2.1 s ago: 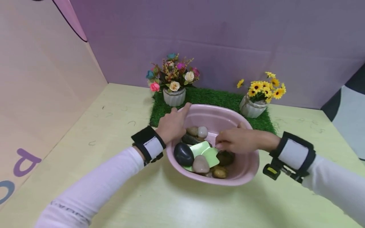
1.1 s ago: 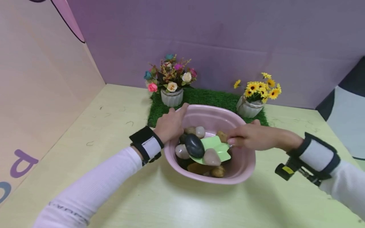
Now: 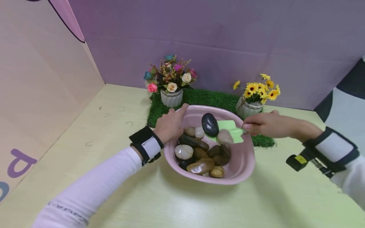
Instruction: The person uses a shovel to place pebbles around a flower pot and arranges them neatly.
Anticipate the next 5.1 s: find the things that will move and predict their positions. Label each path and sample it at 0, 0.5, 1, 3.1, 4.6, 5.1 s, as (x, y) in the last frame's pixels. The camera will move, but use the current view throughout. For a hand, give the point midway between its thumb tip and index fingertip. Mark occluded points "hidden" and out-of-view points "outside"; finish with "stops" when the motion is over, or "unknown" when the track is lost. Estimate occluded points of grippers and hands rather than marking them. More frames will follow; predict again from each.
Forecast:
light green shovel: (227, 131) (239, 123) (251, 118) (264, 134) hidden hidden
large black oval pebble: (210, 125) (222, 116) (235, 109) (251, 123) stops
pinkish beige pebble: (225, 137) (235, 127) (246, 121) (256, 132) hidden hidden
right hand: (242, 130) (254, 123) (266, 120) (276, 138) unknown

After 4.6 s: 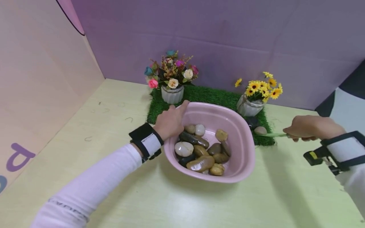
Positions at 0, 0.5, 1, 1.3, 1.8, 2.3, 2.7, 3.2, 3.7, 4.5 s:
light green shovel: hidden hidden (265, 104) (247, 94) (228, 118) (232, 131) (235, 141) (234, 140) (234, 139) (223, 120)
dark brown teardrop pebble: (226, 148) (226, 148) (226, 148) (226, 148) (226, 148) (226, 148) (225, 147) (222, 145) (221, 144) (210, 137)

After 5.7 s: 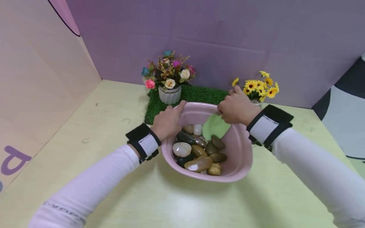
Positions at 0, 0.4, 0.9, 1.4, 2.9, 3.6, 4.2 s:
light green shovel: (216, 127) (224, 134) (228, 136) (222, 137) (215, 138) (205, 137) (207, 145)
golden brown oval pebble: (199, 151) (199, 151) (199, 151) (199, 151) (199, 151) (200, 153) (196, 160)
dark brown oval pebble: (211, 148) (211, 148) (210, 146) (208, 144) (204, 141) (201, 143) (200, 149)
dark brown teardrop pebble: (217, 142) (220, 146) (222, 146) (218, 144) (216, 150) (215, 148) hidden
right hand: (226, 116) (233, 120) (238, 126) (234, 127) (228, 129) (211, 126) (214, 135)

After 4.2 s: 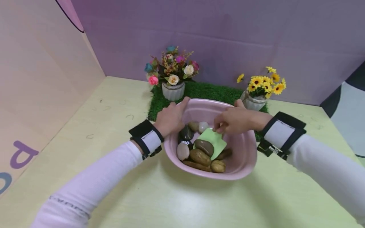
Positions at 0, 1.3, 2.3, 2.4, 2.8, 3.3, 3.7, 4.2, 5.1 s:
light green shovel: (210, 142) (204, 151) (209, 135) (215, 130) (236, 117) (254, 109) (265, 104) (276, 103) (270, 114)
golden brown oval pebble: (200, 157) (187, 155) (199, 134) (205, 129) (226, 113) (244, 103) (257, 98) (268, 96) (262, 106)
dark brown oval pebble: (204, 147) (197, 149) (211, 132) (216, 127) (238, 113) (257, 105) (269, 101) (280, 100) (273, 110)
right hand: (217, 132) (215, 144) (223, 129) (228, 124) (251, 114) (268, 106) (279, 102) (291, 103) (286, 111)

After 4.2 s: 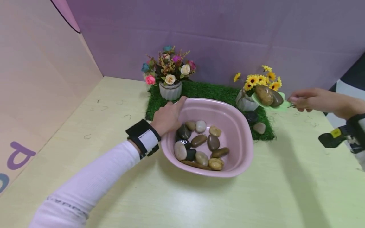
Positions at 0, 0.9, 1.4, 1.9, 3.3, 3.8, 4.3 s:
light green shovel: (272, 102) (266, 112) (263, 116) (259, 119) hidden hidden (256, 117)
golden brown oval pebble: (264, 95) (258, 105) (255, 109) (251, 113) hidden hidden hidden
dark brown oval pebble: (275, 99) (269, 108) (265, 112) (259, 115) hidden hidden (245, 115)
right hand: (287, 101) (282, 110) (278, 115) (273, 117) unknown

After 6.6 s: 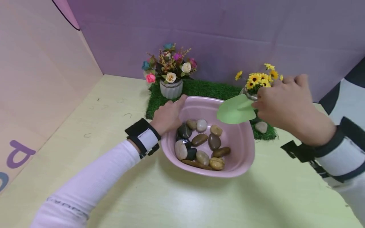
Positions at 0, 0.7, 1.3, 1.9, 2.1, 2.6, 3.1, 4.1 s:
light green shovel: (236, 110) (217, 121) (215, 123) (221, 133) (221, 133) (223, 136) (223, 137) (220, 139)
dark brown teardrop pebble: (214, 141) (214, 141) (214, 141) (221, 145) (223, 145) (224, 148) (222, 145) (210, 153)
right hand: (265, 107) (226, 109) (224, 110) (228, 119) (229, 119) (231, 123) (232, 127) (230, 129)

